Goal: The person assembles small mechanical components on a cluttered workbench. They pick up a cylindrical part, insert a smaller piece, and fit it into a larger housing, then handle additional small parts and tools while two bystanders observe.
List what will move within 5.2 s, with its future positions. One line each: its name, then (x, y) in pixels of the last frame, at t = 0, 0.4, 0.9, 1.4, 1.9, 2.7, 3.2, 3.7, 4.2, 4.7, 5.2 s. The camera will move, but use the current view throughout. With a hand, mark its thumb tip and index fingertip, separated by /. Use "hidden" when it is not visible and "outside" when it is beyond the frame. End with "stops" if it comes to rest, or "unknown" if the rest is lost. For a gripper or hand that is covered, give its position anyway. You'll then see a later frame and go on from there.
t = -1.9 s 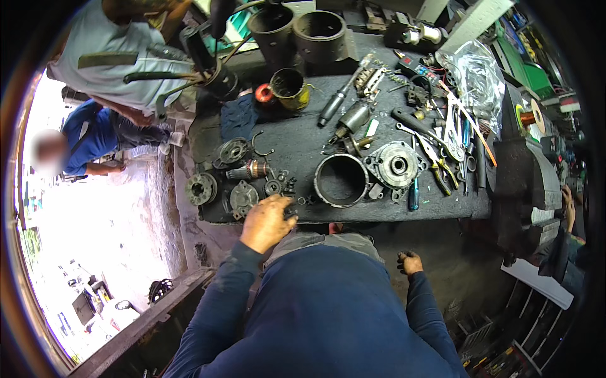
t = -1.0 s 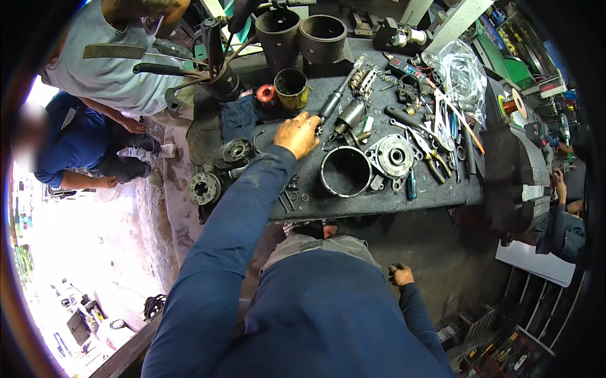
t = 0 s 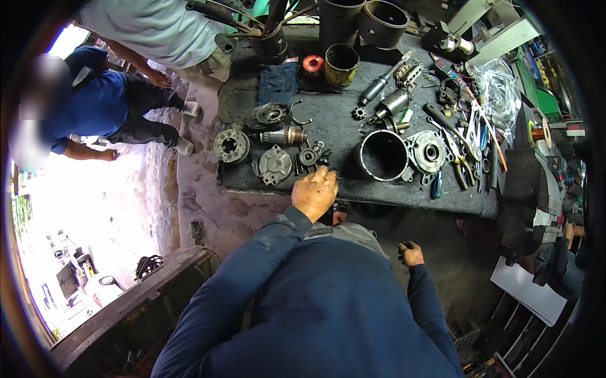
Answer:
motor armature with copper windings: (282, 136) (282, 136) (282, 136) (282, 136) (282, 136) (282, 136) (282, 136) (286, 135) (284, 134) (216, 138) (218, 148)
round silver motor end plate: (270, 114) (270, 114) (270, 114) (270, 114) (270, 114) (268, 86) (273, 85) (273, 85) (273, 85) (270, 86) (269, 95)
left hand: (336, 186)/(332, 175) (337, 180)/(334, 172) (329, 184)/(326, 171) (304, 192)/(296, 175) (238, 188)/(222, 170) (212, 207)/(200, 196) (271, 159)/(267, 139) (283, 152)/(280, 123) (282, 146)/(284, 123) (197, 131)/(204, 128) (195, 155)/(208, 152)
right hand: (398, 244)/(401, 244) (399, 251)/(399, 253) (404, 250)/(404, 252) (404, 240)/(406, 241) (303, 174)/(310, 147) (285, 102)/(273, 69) (295, 180)/(299, 162) (314, 187)/(318, 169) (309, 145)/(314, 129) (286, 90)/(288, 69) (280, 97)/(296, 81)

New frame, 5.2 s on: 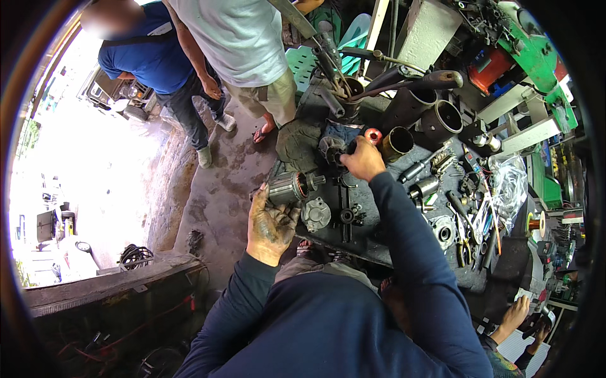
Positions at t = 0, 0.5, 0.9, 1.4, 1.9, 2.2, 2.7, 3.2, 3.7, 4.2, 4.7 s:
motor armature with copper windings: (288, 187) (327, 188) (343, 197) (354, 210) (362, 216) (358, 213) (352, 210) (331, 214) (307, 208) (234, 210) (246, 215)
round silver motor end plate: (333, 149) (366, 170) (380, 195) (389, 208) (396, 214) (393, 212) (387, 213) (364, 213) (341, 206) (366, 170) (350, 173)
left hand: (262, 185)/(273, 186) (309, 185)/(311, 183) (325, 191)/(330, 191) (338, 203)/(340, 198) (361, 219)/(351, 203) (352, 216)/(343, 198) (340, 210)/(336, 198) (314, 210)/(313, 199) (291, 208)/(291, 206) (211, 214)/(220, 207) (225, 209)/(233, 206)
right hand: (342, 155)/(357, 144) (358, 194)/(376, 183) (376, 222)/(394, 185) (379, 242)/(394, 183) (400, 247)/(390, 192) (394, 245)/(388, 190) (381, 240)/(381, 194) (358, 242)/(368, 193) (337, 229)/(341, 185) (367, 191)/(381, 151) (346, 188)/(363, 155)

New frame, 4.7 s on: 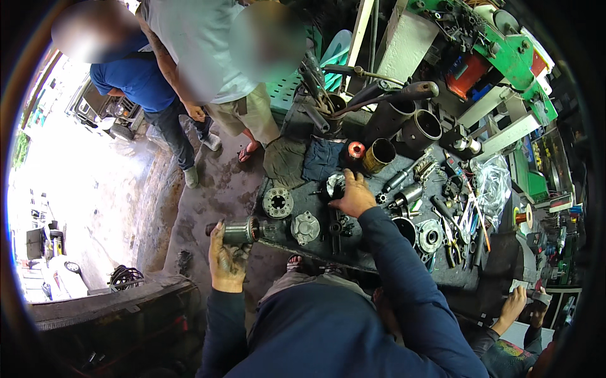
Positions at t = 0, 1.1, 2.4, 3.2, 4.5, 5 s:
motor armature with copper windings: (238, 231) (309, 182) (301, 180) (326, 188) (347, 248) (345, 250)
gray cup-shaped motor end cap: (305, 228) (305, 228) (249, 214) (248, 224) (280, 229) (278, 228)
left hand: (217, 226)/(225, 222) (319, 178)/(299, 148) (225, 238)/(243, 203) (215, 236)/(241, 199) (249, 242)/(277, 204) (248, 243)/(271, 209)
right hand: (333, 201)/(347, 168) (378, 272)/(385, 254) (305, 188)/(317, 168) (331, 191)/(327, 183) (356, 272)/(343, 235) (350, 274)/(340, 236)

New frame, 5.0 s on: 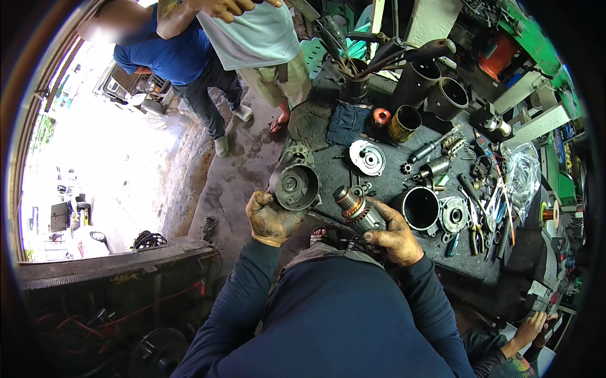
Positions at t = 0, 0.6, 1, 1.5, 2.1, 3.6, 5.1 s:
motor armature with copper windings: (361, 213) (359, 213) (357, 219) (313, 244) (348, 216) (336, 212) (336, 218)
gray cup-shaped motor end cap: (295, 185) (293, 180) (297, 190) (302, 187) (266, 177) (319, 199) (302, 196)
left hand: (262, 196)/(290, 166) (263, 192)/(297, 163) (261, 200)/(288, 171) (269, 200)/(306, 159) (237, 188)/(267, 166) (313, 183)/(331, 177) (302, 189)/(310, 175)
right hand: (364, 238)/(358, 199) (359, 240)/(356, 201) (354, 246)/(354, 204) (324, 264)/(310, 204) (350, 238)/(347, 206) (338, 229)/(349, 198) (337, 239)/(343, 207)

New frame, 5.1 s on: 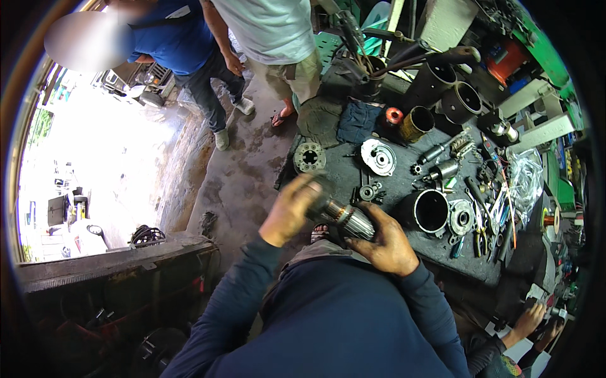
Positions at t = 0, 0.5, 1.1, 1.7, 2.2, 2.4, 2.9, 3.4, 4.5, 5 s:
motor armature with copper windings: (349, 219) (368, 209) (365, 205) (340, 176) stops
gray cup-shaped motor end cap: (315, 196) (295, 203) (276, 191) (230, 187) (234, 181) (234, 180) (220, 168) (223, 165) (233, 176) (266, 175)
left hand: (316, 188)/(323, 174) (302, 216)/(297, 170) (278, 185)/(275, 166) (221, 213)/(216, 168) (231, 207)/(218, 162) (236, 209)/(219, 161) (237, 191)/(202, 165) (244, 179)/(205, 175) (201, 195)/(222, 165) (256, 193)/(250, 151)
right hand: (351, 241)/(357, 208) (363, 229)/(373, 200) (359, 222)/(371, 197) (338, 186)/(350, 160) (294, 217)/(271, 191) (283, 209)/(260, 187) (351, 213)/(342, 186) (388, 245)/(389, 226) (389, 241)/(390, 223) (389, 249)/(392, 232)

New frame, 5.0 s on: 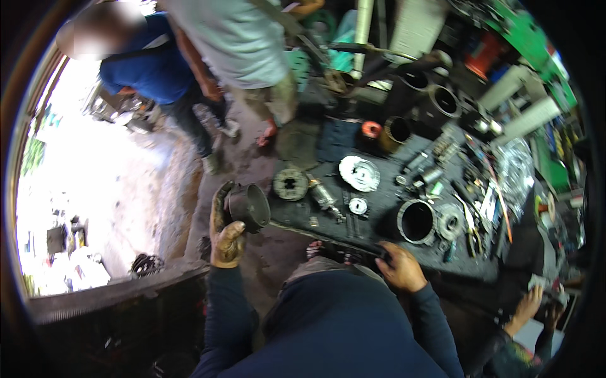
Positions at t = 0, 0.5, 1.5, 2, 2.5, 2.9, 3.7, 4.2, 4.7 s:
small steel pinion gear: (401, 180) (400, 180) (398, 181) (388, 190) (378, 198) (370, 205) stops
round silver motor end plate: (360, 173) (360, 173) (360, 173) (360, 173) (360, 173) (360, 173) (363, 175) (351, 145) (353, 148)
gray cup-shaped motor end cap: (247, 207) (393, 170) (422, 158) stops
left hand: (239, 225)/(231, 184) (395, 185)/(392, 153) (391, 189)/(395, 176) (372, 203)/(374, 198) (376, 235)/(382, 207) (360, 227)/(368, 210) (341, 183)/(358, 149) (340, 162)/(336, 131) (339, 163)/(344, 132)
right hand: (378, 262)/(380, 245) (402, 286)/(409, 271) (413, 293)/(419, 281) (409, 292)/(416, 282) (408, 287)/(413, 276) (406, 286)/(410, 274) (405, 285)/(409, 274) (408, 290)/(413, 279) (409, 289)/(415, 279)

